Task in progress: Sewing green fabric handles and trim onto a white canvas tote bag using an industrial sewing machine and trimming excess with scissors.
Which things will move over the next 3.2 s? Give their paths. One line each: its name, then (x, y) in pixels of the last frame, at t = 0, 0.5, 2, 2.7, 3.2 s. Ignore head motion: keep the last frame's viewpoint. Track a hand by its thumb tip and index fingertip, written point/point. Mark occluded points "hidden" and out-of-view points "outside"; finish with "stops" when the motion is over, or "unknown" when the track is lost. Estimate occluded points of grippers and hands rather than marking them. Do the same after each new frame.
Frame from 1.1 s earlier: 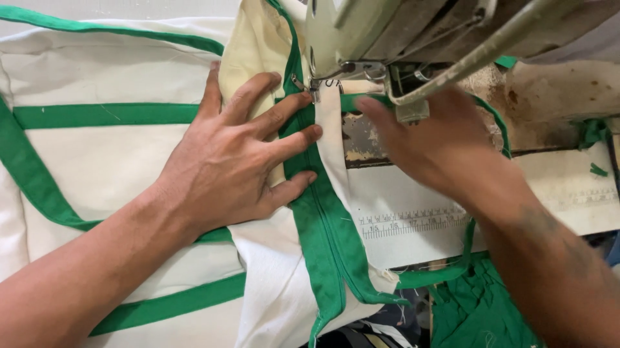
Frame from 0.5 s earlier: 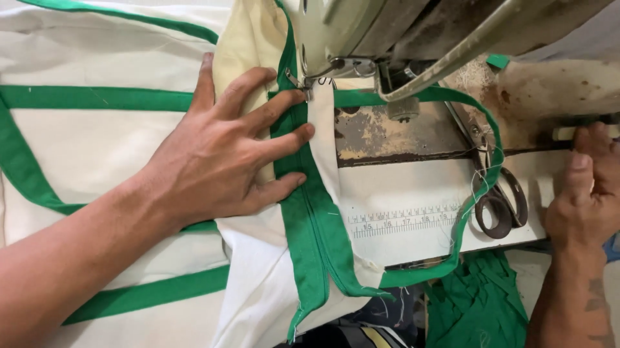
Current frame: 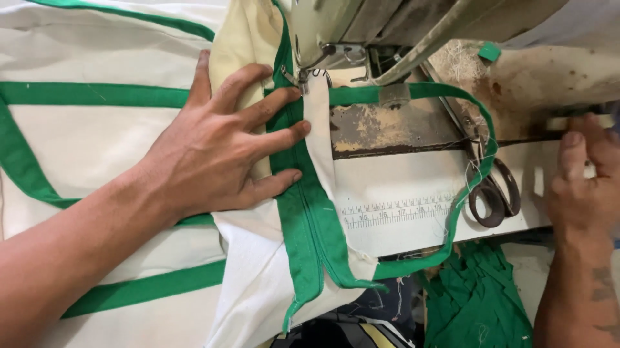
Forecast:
white canvas tote bag with green handles and trim: (172, 159) (161, 167) (187, 218) (170, 209) (177, 209)
left hand: (299, 178)/(303, 134) (293, 180)/(299, 130) outside (277, 293)/(321, 275) (265, 304)/(340, 262)
right hand: (574, 136)/(576, 146) (400, 53)/(333, 73) (336, 316)/(340, 311) (337, 296)/(327, 306) (357, 294)/(341, 291)

